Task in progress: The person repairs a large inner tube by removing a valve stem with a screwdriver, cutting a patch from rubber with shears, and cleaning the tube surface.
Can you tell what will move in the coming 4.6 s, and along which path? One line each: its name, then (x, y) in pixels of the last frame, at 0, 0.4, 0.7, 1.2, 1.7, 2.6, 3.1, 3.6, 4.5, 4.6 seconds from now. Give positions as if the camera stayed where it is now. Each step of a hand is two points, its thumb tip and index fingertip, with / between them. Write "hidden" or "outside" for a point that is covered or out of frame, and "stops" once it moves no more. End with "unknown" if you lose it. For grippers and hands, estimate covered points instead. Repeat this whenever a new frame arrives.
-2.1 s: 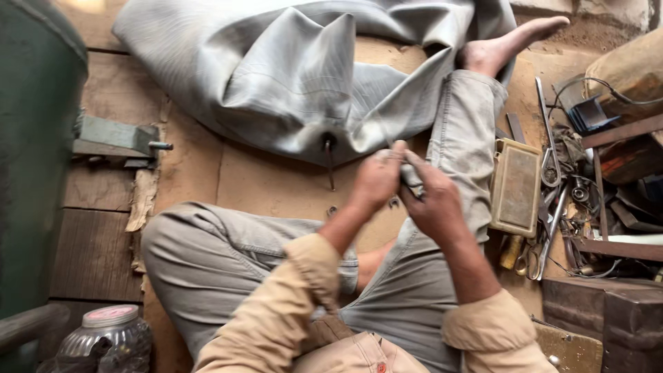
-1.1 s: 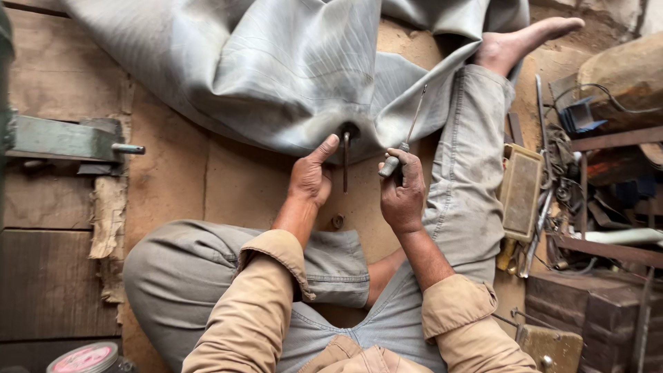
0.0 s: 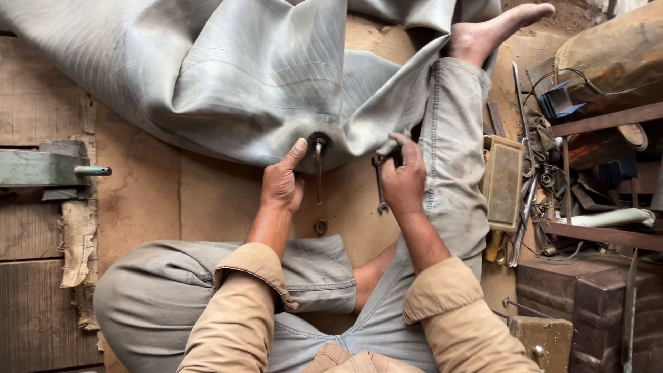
large grey rubber inner tube: (254, 73) (257, 74) (247, 75) (240, 56) (247, 57) (254, 61) (266, 57) (252, 56) stops
T-handle screwdriver tool: (387, 150) (356, 215) (355, 221) stops
left hand: (301, 144)/(302, 138) (300, 143)/(302, 140) (299, 142)/(300, 139) (294, 139)/(293, 136) (287, 137)/(290, 151) (296, 142)/(295, 117) (312, 164)/(300, 103) (312, 157)/(299, 101) (315, 147)/(297, 92) (317, 148)/(301, 91)
right hand: (391, 156)/(392, 134) (353, 229)/(353, 220) (373, 184)/(371, 182) (338, 59)/(350, 49) (398, 50)/(414, 29) (305, 131)/(326, 121) (315, 132)/(320, 123) (392, 58)/(407, 62) (319, 123)/(337, 122) (320, 124)/(338, 122)

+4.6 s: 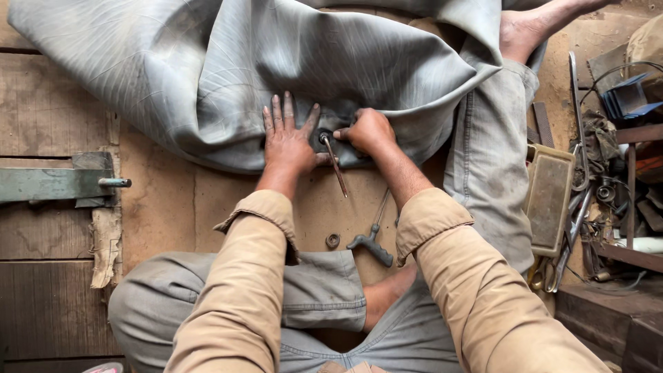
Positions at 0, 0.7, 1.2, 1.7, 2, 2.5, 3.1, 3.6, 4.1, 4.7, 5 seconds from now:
large grey rubber inner tube: (264, 73) (265, 83) (267, 90) (265, 92) (265, 92) (267, 91) (262, 93) (269, 89) (291, 73) (335, 57) (350, 55)
beige plastic box with hinged lid: (549, 199) (549, 199) (549, 199) (549, 199) (549, 199) (549, 199) (549, 199) (549, 199) (549, 199) (543, 189) (563, 187)
left hand: (333, 157)/(317, 98) (326, 157)/(323, 115) (330, 158)/(321, 111) (332, 157)/(320, 114) (331, 156)/(319, 113) (330, 156)/(319, 112) (326, 156)/(317, 113) (329, 154)/(319, 111) (326, 153)/(319, 106) (334, 144)/(324, 95) (331, 143)/(321, 94)
right hand: (337, 132)/(356, 129) (333, 133)/(351, 132) (341, 155)/(355, 164) (325, 171)/(338, 181) (316, 172)/(330, 183) (337, 150)/(334, 122) (318, 189)/(326, 139) (326, 186)/(325, 143) (413, 157)/(421, 134) (541, 211)/(583, 191) (627, 230)/outside

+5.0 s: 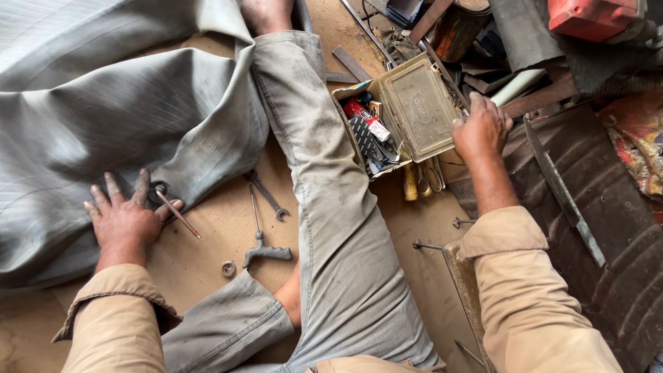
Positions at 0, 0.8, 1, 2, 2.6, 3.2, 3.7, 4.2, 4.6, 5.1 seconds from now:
large grey rubber inner tube: (104, 135) (117, 137) (108, 142) (79, 241) stops
beige plastic box with hinged lid: (394, 116) (394, 125) (394, 125) (394, 125) (393, 134) (365, 149) stops
black rubber strip with white backing: hidden (398, 150) (395, 154) (220, 348) (219, 346) (228, 337) (230, 327) (228, 331) (247, 321) (254, 320)
large brass-handled shears: (431, 174) (431, 174) (431, 174) (431, 174) (431, 174) (422, 175) (412, 146) (230, 284) (225, 273) (215, 302)
left hand: (182, 204)/(145, 169) (183, 206)/(143, 171) (183, 207)/(140, 172) (201, 301)/(218, 285) (189, 306)/(210, 292) (178, 307)/(218, 287) (204, 305)/(221, 286) (207, 306)/(215, 296) (223, 302)/(226, 291) (231, 302)/(232, 289)
right hand: (455, 120)/(474, 91) (405, 155)/(397, 149) (404, 154)/(401, 151) outside (464, 141)/(457, 136) (413, 182)/(425, 171) (415, 150)/(416, 163) (245, 308)/(246, 293) (246, 311)/(243, 292) (247, 319)/(241, 300)

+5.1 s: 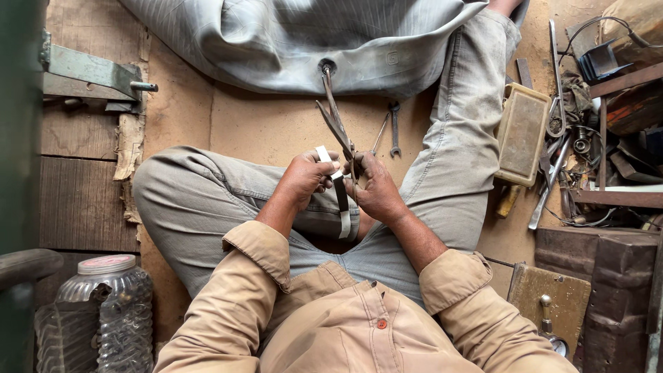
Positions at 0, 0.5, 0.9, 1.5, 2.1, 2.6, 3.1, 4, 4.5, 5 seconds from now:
black rubber strip with white backing: (339, 192) (338, 193) (337, 194) (359, 164) hidden hidden hidden hidden hidden hidden
large brass-handled shears: (346, 147) (340, 154) (359, 142) (389, 125) (372, 144) (360, 150) (348, 161) stops
small dark rubber patch piece: hidden hidden (318, 158) (342, 164) (308, 142) (313, 143) (313, 149) (311, 152) stops
left hand: (337, 164)/(339, 158) (338, 165)/(337, 165) (329, 165)/(311, 143) (352, 170)/(354, 156) (312, 137)/(314, 138) (315, 136)/(317, 136) (322, 139)/(322, 139) (325, 142)/(328, 140) stops
right hand: (343, 184)/(349, 167) (343, 186)/(346, 167) (344, 180)/(349, 168) (364, 165)/(367, 152) (360, 179)/(372, 172) (346, 188)/(366, 171) (339, 197)/(362, 175) (337, 197)/(365, 177) stops

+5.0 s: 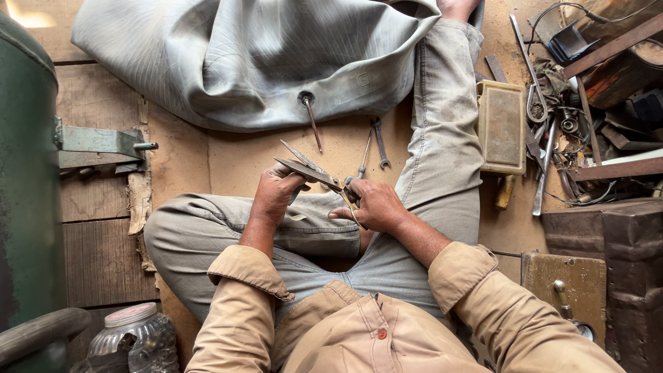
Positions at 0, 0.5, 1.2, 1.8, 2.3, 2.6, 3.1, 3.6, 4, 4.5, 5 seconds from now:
beige plastic box with hinged lid: (501, 126) (501, 126) (501, 126) (501, 126) (501, 126) (501, 126) (501, 126) (501, 126) (501, 126) (501, 126) (510, 115)
black rubber strip with white backing: hidden hidden hidden hidden hidden hidden hidden hidden hidden (384, 127) (483, 110)
large brass-handled shears: (331, 182) (331, 182) (330, 183) (329, 182) (328, 181) (328, 181) (335, 168) (332, 162) stops
small dark rubber patch piece: (297, 186) (296, 183) (294, 185) (295, 183) (291, 179) (288, 177) (268, 168) (270, 165) (296, 169) (294, 164) (298, 161)
left hand: (307, 174)/(311, 170) (302, 176)/(309, 170) (304, 171)/(305, 169) (310, 178)/(313, 175) (307, 178)/(312, 175) (303, 176)/(308, 173) (267, 164)/(265, 155) (269, 162)/(264, 154) (289, 163)/(285, 152) (296, 163)/(285, 148) (302, 165)/(296, 154)
right hand: (331, 218)/(357, 200) (332, 217)/(359, 201) (330, 225)/(359, 202) (329, 222)/(357, 201) (331, 217)/(359, 202) (330, 218)/(358, 201) (341, 196)/(361, 179) (361, 177)/(359, 165) (320, 183)/(324, 181) (394, 122)/(393, 122) (499, 104)/(495, 111)

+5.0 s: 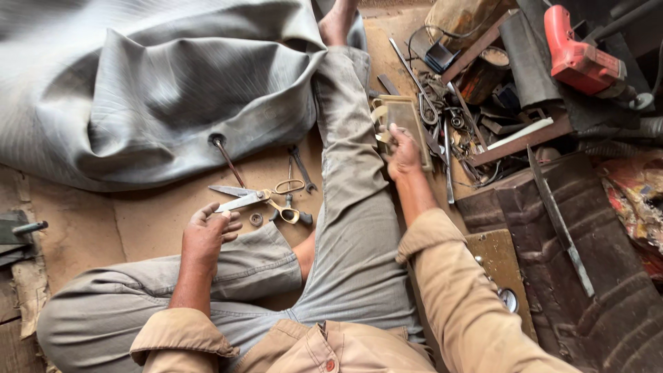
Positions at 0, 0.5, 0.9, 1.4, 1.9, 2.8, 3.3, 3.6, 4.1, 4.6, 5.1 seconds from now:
left hand: (226, 213)/(218, 203) (219, 215)/(210, 206) (202, 193)/(187, 185) (203, 186)/(197, 180) (209, 195)/(190, 176) (227, 193)/(230, 190) (234, 199)/(229, 192) (238, 194)/(231, 194) (238, 216)/(227, 208) stops
right hand: (392, 123)/(391, 128) (433, 103)/(431, 113) (289, 142)/(285, 135) (260, 168)/(268, 167) (268, 171)/(267, 162) (261, 179)/(265, 180) (257, 177)/(260, 178) (258, 178)/(256, 176) (257, 208)/(251, 198) stops

